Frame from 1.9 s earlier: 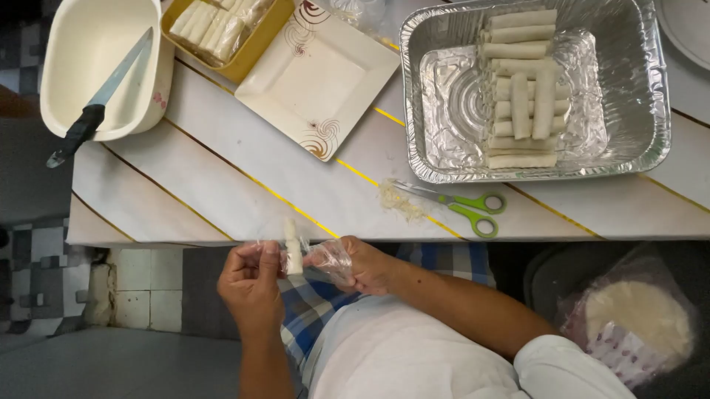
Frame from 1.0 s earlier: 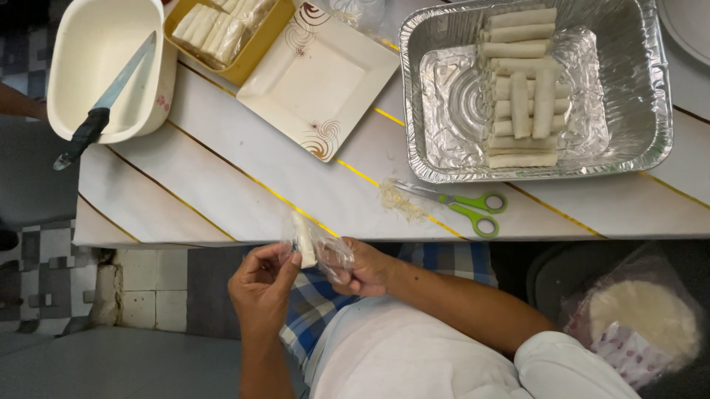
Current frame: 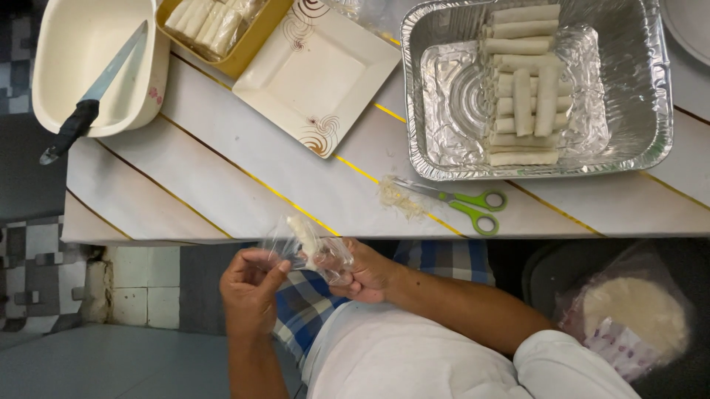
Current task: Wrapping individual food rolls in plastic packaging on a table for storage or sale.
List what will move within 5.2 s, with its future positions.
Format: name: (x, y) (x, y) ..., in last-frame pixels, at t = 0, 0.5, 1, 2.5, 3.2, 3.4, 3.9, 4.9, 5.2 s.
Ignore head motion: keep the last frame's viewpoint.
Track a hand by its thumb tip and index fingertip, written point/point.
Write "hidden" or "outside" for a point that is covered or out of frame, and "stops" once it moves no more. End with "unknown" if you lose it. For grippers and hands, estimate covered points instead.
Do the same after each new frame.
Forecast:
clear plastic bag: (307, 248) (306, 255) (293, 226) (302, 220) (303, 212) (304, 214) (297, 210) (282, 221) (283, 225)
white spring roll: (306, 241) (302, 247) (296, 217) (297, 226) (294, 220) (295, 220) (288, 218) (280, 221) (280, 222)
left hand: (287, 263)/(271, 260) (268, 257)/(257, 249) (262, 228)/(254, 225) (253, 233)/(255, 241) (246, 221)/(245, 233) (247, 221)/(243, 232) (239, 219)/(234, 228) (301, 244)/(299, 240) (305, 251)/(299, 245)
right hand: (315, 262)/(307, 258) (307, 265)/(312, 267) (307, 234)/(312, 220) (320, 207)/(332, 222) (329, 202)/(327, 203) (329, 203)/(333, 217) (343, 201)/(328, 194) (325, 242)/(338, 232) (311, 228)/(310, 225)

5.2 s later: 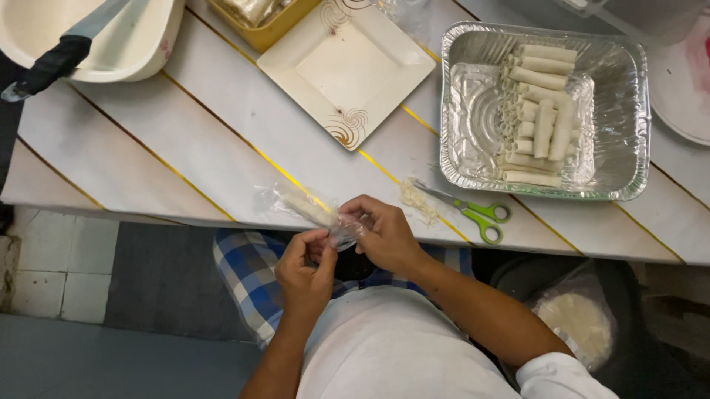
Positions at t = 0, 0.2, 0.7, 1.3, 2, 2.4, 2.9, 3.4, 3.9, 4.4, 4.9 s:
clear plastic bag: (311, 212) (310, 212) (303, 208) (316, 204) (349, 199) (350, 204) (353, 196) (352, 206) (357, 212) (358, 207) (326, 199)
white spring roll: (307, 208) (306, 207) (301, 205) (316, 205) (345, 192) (345, 198) (350, 191) (343, 201) (340, 223) (338, 231) (306, 211)
left hand: (331, 242)/(326, 235) (322, 241)/(321, 231) (305, 232)/(305, 231) (310, 228)/(305, 229) (353, 231)/(347, 235) (359, 240)/(358, 241) (363, 238)/(360, 240) (385, 243)/(378, 242) (313, 236)/(298, 188) (301, 212)/(315, 206) (281, 192)/(270, 194)
right hand: (341, 219)/(338, 215) (344, 224)/(340, 221) (339, 230)/(338, 229) (331, 225)/(329, 213) (362, 220)/(359, 199) (361, 228)/(362, 203) (370, 214)/(366, 191) (361, 202)/(361, 200) (345, 186)/(346, 197) (353, 176)/(348, 188) (346, 180)/(343, 180)

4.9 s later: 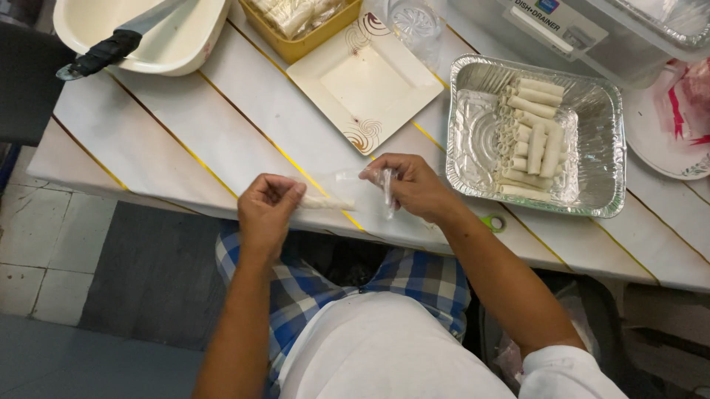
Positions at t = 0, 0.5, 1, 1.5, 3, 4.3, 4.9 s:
white spring roll: (327, 203) (322, 195) (323, 195) (329, 194) (337, 191) (343, 195) (339, 199)
white spring roll: (551, 152) (551, 152) (551, 152) (551, 152) (558, 152) (398, 236) (365, 206)
left hand: (306, 184)/(295, 185) (293, 169)/(289, 172) (291, 177)/(280, 158) (384, 229)/(357, 212) (374, 214)/(372, 216) (376, 224)/(373, 219) (374, 229)/(374, 224)
right hand: (367, 176)/(364, 177) (373, 182)/(369, 183) (382, 181)/(375, 185) (384, 190)/(375, 192) (547, 168)/(563, 159) (408, 252)/(411, 235) (378, 222)/(387, 211)

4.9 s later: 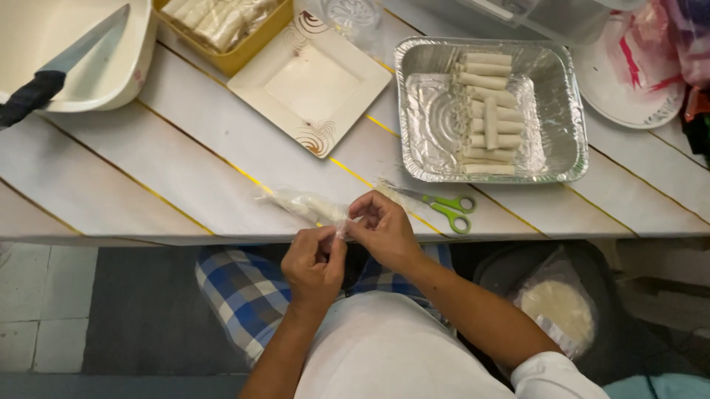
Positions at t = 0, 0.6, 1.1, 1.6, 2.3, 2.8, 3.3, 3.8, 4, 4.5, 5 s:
clear plastic bag: (308, 209) (296, 206) (290, 209) (292, 202) (293, 207) (289, 206) (289, 205) (300, 191) (300, 197) (286, 216) (283, 217)
white spring roll: (297, 208) (283, 205) (274, 207) (274, 205) (273, 204) (269, 204) (273, 206) (283, 201) (281, 206) (277, 227) (271, 228)
white spring roll: (326, 211) (306, 207) (298, 211) (284, 200) (286, 197) (283, 196) (282, 195) (291, 190) (288, 193) (285, 215) (279, 213)
left hand: (337, 234)/(334, 229) (329, 221)/(324, 218) (329, 225)/(326, 221) (332, 229)/(330, 227) (329, 238)/(311, 225) (317, 235)/(315, 236) (257, 220)/(220, 211) (259, 175)/(256, 173) (249, 183)/(250, 186) (232, 210)/(235, 212) (220, 217)/(225, 223)
right hand: (344, 224)/(351, 212) (331, 219)/(341, 204) (324, 227)/(325, 208) (308, 232)/(311, 200) (318, 214)/(316, 199) (315, 211)/(320, 207) (310, 199)/(314, 199) (338, 179)/(356, 165) (350, 176)/(355, 180) (320, 197)/(317, 197) (324, 182)/(310, 199)

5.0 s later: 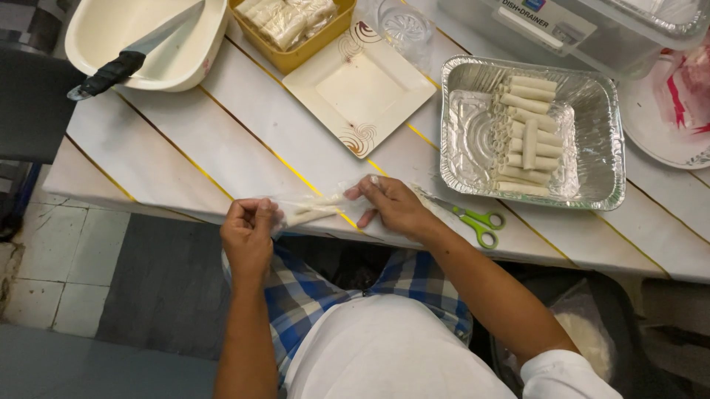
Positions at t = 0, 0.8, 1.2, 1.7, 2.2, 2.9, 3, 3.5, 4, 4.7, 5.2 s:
clear plastic bag: (322, 207) (326, 208) (321, 213) (323, 226) (320, 228) (318, 234) (320, 235) (316, 232) (308, 228) (322, 231) (317, 234)
white spring roll: (309, 216) (308, 223) (308, 222) (306, 231) (300, 235) (297, 245) stops
white spring roll: (317, 204) (314, 211) (313, 210) (312, 222) (303, 226) (300, 233) (301, 235) (299, 229) (296, 229) (304, 230) (301, 233)
white spring roll: (529, 145) (529, 145) (529, 145) (529, 145) (529, 145) (529, 145) (529, 145) (529, 145) (529, 145) (531, 146) (506, 178)
left hand: (265, 200)/(268, 206) (269, 193)/(270, 199) (290, 227)/(276, 223) (293, 224)/(289, 231) (292, 230)/(288, 234) (289, 229)/(293, 228) (291, 231)/(294, 229) (286, 229)/(286, 227) (283, 225)/(286, 221) (289, 227)/(295, 225) (280, 225)/(297, 226)
right hand: (364, 179)/(348, 194) (371, 184)/(357, 200) (358, 194)/(345, 214) (363, 222)/(353, 237) (366, 212)/(351, 226) (364, 214)/(339, 218) (366, 215)/(340, 215) (384, 222)/(361, 212) (513, 192)/(524, 184) (525, 162)/(535, 156) (510, 189)/(520, 180)

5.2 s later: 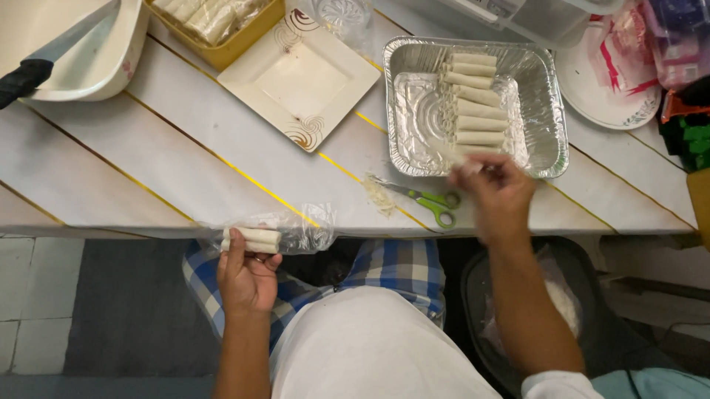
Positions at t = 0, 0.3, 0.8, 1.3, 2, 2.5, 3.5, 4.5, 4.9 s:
clear plastic bag: (272, 234) (274, 235) (274, 234) (270, 225) (272, 203) (268, 208) (260, 215) (246, 215) (256, 209)
white spring roll: (250, 246) (250, 247) (252, 247) (248, 238) (245, 202) (241, 211) (234, 215) (223, 220) (232, 218)
white spring roll: (254, 235) (255, 237) (255, 236) (255, 227) (252, 195) (250, 202) (241, 208) (228, 208) (237, 207)
white spring roll: (453, 155) (378, 231) (338, 229) (315, 212) (306, 210) (304, 209) (280, 219) (262, 210) (261, 201)
left hand: (229, 230)/(249, 228) (230, 230)/(249, 227) (232, 233)/(249, 227) (232, 222)/(243, 222) (251, 210)/(190, 191) (312, 228)/(291, 217) (305, 236)/(303, 236) (299, 236)/(296, 234) (211, 208)/(178, 199)
right hand: (457, 166)/(467, 156) (391, 236)/(390, 223) (359, 231)/(354, 224) (333, 214)/(333, 206) (325, 211)/(326, 208) (317, 214)/(322, 210) (301, 234)/(296, 217) (300, 231)/(287, 214) (288, 212)/(297, 183)

